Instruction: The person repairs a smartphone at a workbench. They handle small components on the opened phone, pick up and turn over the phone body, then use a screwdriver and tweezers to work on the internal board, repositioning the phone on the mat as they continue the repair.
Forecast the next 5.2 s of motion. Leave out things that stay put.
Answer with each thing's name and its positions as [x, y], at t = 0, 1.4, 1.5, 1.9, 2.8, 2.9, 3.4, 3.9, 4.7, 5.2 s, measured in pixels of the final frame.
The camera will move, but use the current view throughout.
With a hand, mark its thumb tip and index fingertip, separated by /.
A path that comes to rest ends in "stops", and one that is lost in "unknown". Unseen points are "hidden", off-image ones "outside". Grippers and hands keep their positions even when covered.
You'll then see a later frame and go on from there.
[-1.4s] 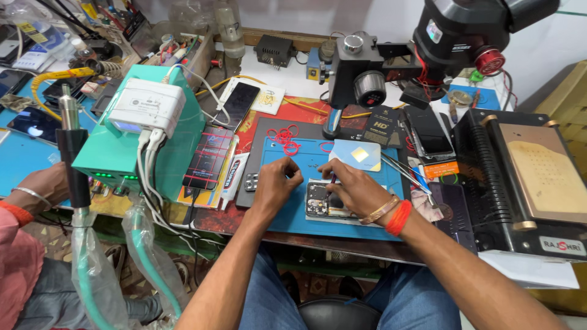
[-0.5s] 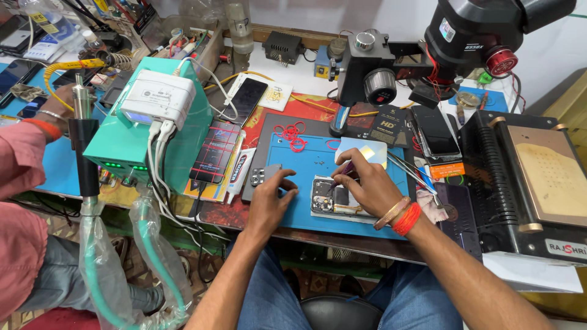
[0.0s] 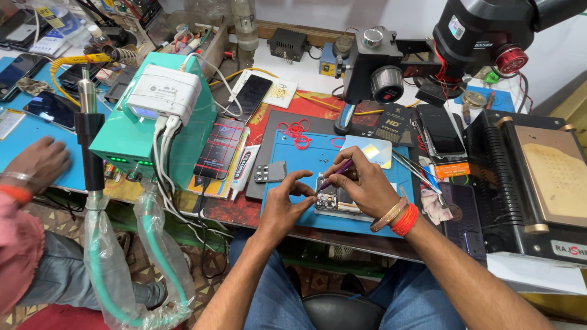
purple precision screwdriver: [337, 171] [346, 167] [350, 177] [343, 191] [336, 191] [338, 188] [342, 187] [341, 206] [352, 184] [349, 184]
left hand: [315, 200]/[310, 173] [319, 199]/[309, 169] [320, 198]/[310, 168] [322, 200]/[310, 175] [323, 201]/[312, 184] [324, 200]/[314, 185] [326, 200]/[317, 188] [309, 194]/[315, 194] [327, 213]/[325, 188] [324, 208]/[322, 185]
right hand: [332, 177]/[338, 163] [342, 176]/[339, 151] [336, 183]/[332, 169] [330, 200]/[329, 193] [331, 205]/[336, 197] [333, 203]/[339, 199] [337, 204]/[342, 203] [335, 218]/[345, 223] [348, 184]/[352, 172] [347, 187]/[349, 173]

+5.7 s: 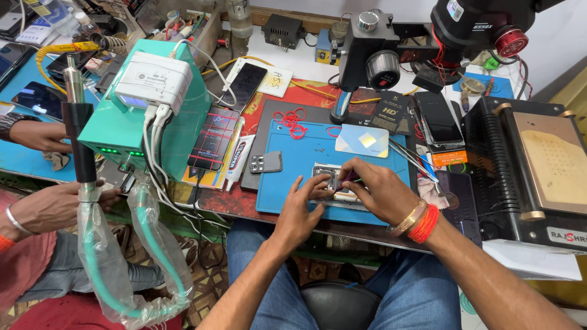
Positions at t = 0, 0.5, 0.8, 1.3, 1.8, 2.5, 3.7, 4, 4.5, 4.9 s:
purple precision screwdriver: [346, 179] [337, 184] [336, 188] [338, 182] [332, 183] [341, 176] [343, 174] [337, 169] [336, 169] [327, 176]
left hand: [322, 206]/[329, 176] [318, 211]/[328, 177] [317, 210]/[328, 178] [323, 207]/[320, 172] [327, 205]/[315, 170] [317, 152]/[314, 147] [314, 191]/[309, 173] [315, 195]/[311, 172] [318, 195]/[313, 173] [313, 201]/[317, 177]
right hand: [344, 186]/[345, 174] [341, 190]/[341, 181] [340, 193]/[338, 187] [339, 190]/[343, 180] [336, 188]/[333, 177] [338, 183]/[343, 172] [335, 181]/[343, 169] [330, 175]/[338, 162] [331, 175]/[338, 160] [328, 184]/[329, 171]

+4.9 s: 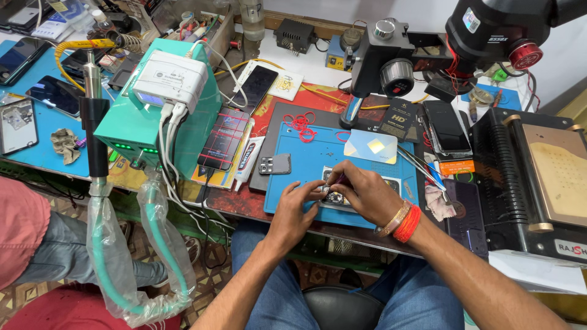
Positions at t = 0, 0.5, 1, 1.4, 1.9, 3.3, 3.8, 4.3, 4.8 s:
purple precision screwdriver: [334, 180] [328, 187] [330, 178] [330, 174] [325, 183] [345, 168] [351, 164] [358, 160] [355, 159]
left hand: [318, 205]/[323, 181] [314, 209]/[320, 181] [304, 186]/[301, 179] [308, 183]/[303, 181] [320, 193]/[314, 191] [323, 190]/[320, 178] [331, 191]/[327, 163] [340, 187]/[339, 160] [330, 185]/[342, 154]
right hand: [334, 188]/[336, 176] [330, 193]/[326, 181] [328, 190]/[331, 178] [323, 187]/[331, 176] [324, 190]/[325, 178] [342, 172]/[346, 156] [347, 168]/[353, 153] [352, 166]/[359, 151] [349, 166]/[354, 154]

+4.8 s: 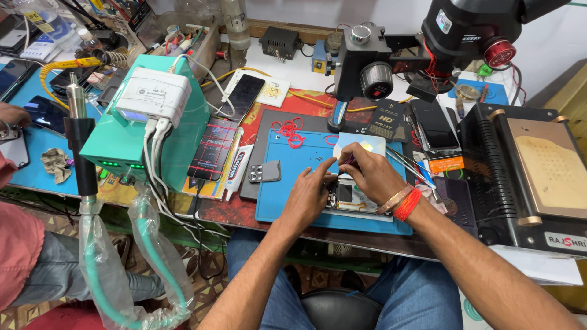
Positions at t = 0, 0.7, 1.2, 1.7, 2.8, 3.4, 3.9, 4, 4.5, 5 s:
purple precision screwdriver: [346, 161] [339, 167] [342, 160] [339, 161] [342, 156] [336, 156] [331, 158] [331, 159] [328, 160] [327, 164]
left hand: [323, 189]/[334, 157] [322, 189]/[331, 158] [307, 167]/[308, 154] [311, 158]/[308, 157] [325, 178]/[322, 155] [323, 182]/[321, 154] [317, 181]/[321, 150] stops
right hand: [341, 168]/[345, 157] [341, 168]/[336, 156] [337, 165]/[342, 154] [336, 164]/[339, 154] [338, 163]/[340, 148] [332, 159]/[336, 143] [327, 163]/[329, 148] [328, 164]/[329, 149] [327, 162]/[328, 152] [326, 166]/[325, 155]

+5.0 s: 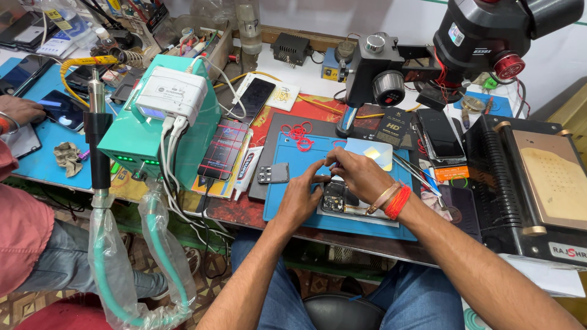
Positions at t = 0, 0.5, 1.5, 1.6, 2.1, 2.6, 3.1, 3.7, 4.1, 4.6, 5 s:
purple precision screwdriver: [333, 169] [335, 165] [340, 161] [340, 160] [333, 163] [333, 159] [333, 161] [338, 159] [339, 163] [333, 178] [330, 183]
left hand: [320, 188]/[324, 158] [320, 188]/[324, 159] [329, 167]/[323, 159] [329, 164]/[325, 159] [320, 165]/[316, 163] [309, 182]/[306, 179] [314, 188]/[311, 171] [319, 188]/[315, 167] [321, 191]/[318, 168] [316, 205]/[321, 181] [316, 208]/[321, 184]
right hand: [332, 171]/[332, 160] [333, 169]/[337, 158] [335, 166]/[342, 154] [334, 166]/[340, 151] [328, 167]/[331, 155] [325, 163]/[331, 149] [328, 165]/[334, 153] [331, 165]/[338, 150] [332, 168]/[338, 154] [329, 186]/[332, 174] [327, 190]/[330, 176]

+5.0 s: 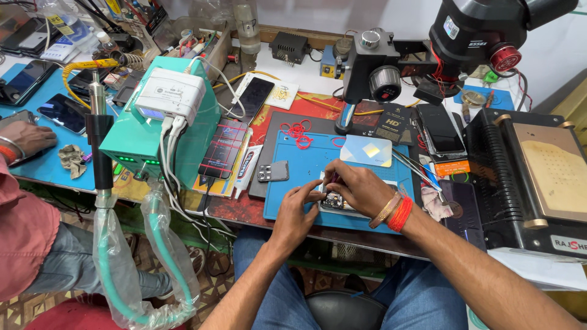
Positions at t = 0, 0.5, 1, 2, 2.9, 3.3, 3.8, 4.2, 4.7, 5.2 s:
purple precision screwdriver: [330, 181] [334, 174] [325, 180] [329, 177] [340, 172] [339, 181] [332, 189] [334, 188] [335, 180] [332, 186]
left hand: [317, 205]/[321, 181] [310, 192]/[310, 176] [312, 180]/[309, 177] [317, 198]/[312, 181] [325, 200]/[320, 179] [327, 205]/[329, 184] [321, 209]/[326, 187] [324, 212]/[318, 171] [336, 218]/[328, 171] [307, 179]/[303, 168]
right hand: [327, 187]/[330, 174] [327, 184]/[332, 170] [322, 186]/[323, 173] [323, 185]/[329, 172] [339, 179]/[342, 164] [337, 189]/[340, 175] [334, 195]/[329, 183] stops

